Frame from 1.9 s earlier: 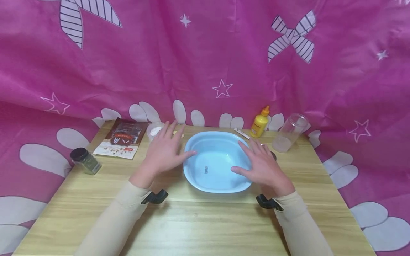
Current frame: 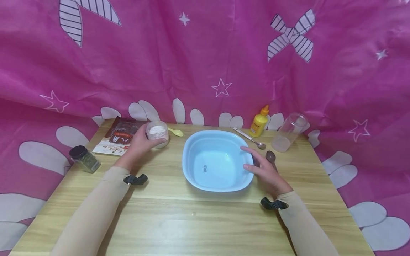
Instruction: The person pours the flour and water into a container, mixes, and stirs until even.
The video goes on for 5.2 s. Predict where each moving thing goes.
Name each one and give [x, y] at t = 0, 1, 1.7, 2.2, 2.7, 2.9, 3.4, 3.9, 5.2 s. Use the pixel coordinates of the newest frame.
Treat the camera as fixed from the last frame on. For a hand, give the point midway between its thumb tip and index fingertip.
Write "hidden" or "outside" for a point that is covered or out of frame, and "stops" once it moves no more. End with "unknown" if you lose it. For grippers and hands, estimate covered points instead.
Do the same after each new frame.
small clear jar of flour: [158, 134] [164, 128] [185, 126] [194, 131] [198, 135] [200, 136] [205, 140] [208, 142] [213, 144]
left hand: [154, 132] [160, 125] [180, 125] [189, 130] [192, 134] [194, 135] [199, 139] [202, 141] [208, 143]

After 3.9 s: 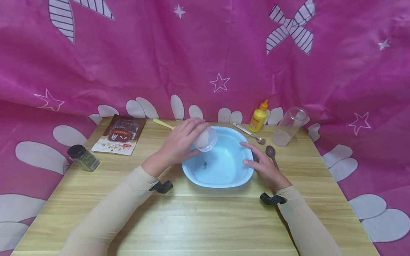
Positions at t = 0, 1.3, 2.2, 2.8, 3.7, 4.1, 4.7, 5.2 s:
small clear jar of flour: [206, 139] [210, 141] [210, 141] [211, 141] [204, 139] [197, 134] [175, 122] [161, 124]
left hand: [201, 138] [207, 140] [209, 139] [208, 138] [200, 137] [191, 132] [172, 122] [155, 120]

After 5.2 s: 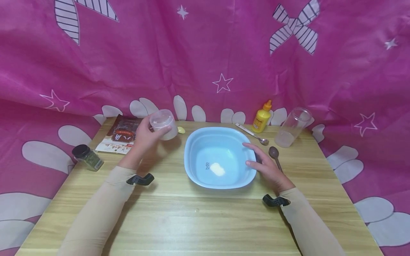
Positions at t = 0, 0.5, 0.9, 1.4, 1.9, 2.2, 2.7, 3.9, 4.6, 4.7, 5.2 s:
small clear jar of flour: [164, 124] [159, 129] [158, 130] [158, 132] stops
left hand: [158, 120] [152, 124] [152, 126] [153, 128] [153, 129] [151, 127] [147, 121] [162, 119] [176, 136] [177, 139] [184, 152]

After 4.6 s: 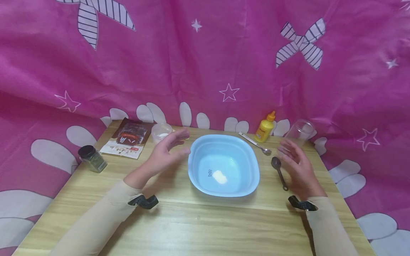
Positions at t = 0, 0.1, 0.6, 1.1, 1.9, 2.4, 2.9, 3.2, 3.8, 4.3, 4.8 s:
tall clear plastic cup: [297, 137] [297, 137] [297, 137] [297, 137] [297, 137] [295, 138] [292, 138] [294, 137] [287, 135] [277, 139] [267, 146]
left hand: [183, 141] [184, 144] [190, 157] stops
right hand: [281, 148] [283, 148] [293, 149] [297, 150] [299, 142] [291, 137] [286, 137] [287, 137] [281, 136] [269, 141] [264, 146]

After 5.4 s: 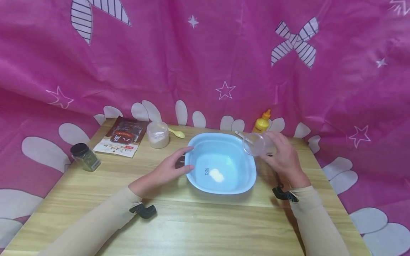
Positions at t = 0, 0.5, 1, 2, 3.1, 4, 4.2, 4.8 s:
tall clear plastic cup: [259, 144] [259, 145] [258, 146] [258, 147] [258, 147] [258, 146] [260, 144] [273, 136]
right hand: [258, 145] [259, 143] [258, 144] [258, 144] [259, 143] [260, 144] [261, 143] [268, 140]

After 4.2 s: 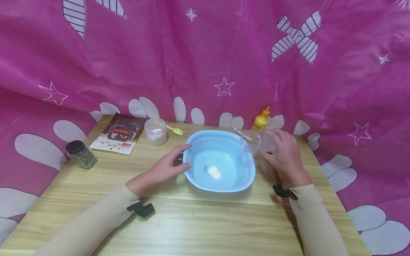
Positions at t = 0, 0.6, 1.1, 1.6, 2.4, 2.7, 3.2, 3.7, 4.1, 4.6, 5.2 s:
tall clear plastic cup: [259, 142] [273, 134] [285, 134] [292, 138] stops
right hand: [260, 141] [268, 138] [279, 137] [284, 139] [285, 140] [285, 140] [287, 147] [286, 155] [275, 167] [271, 175] [274, 178]

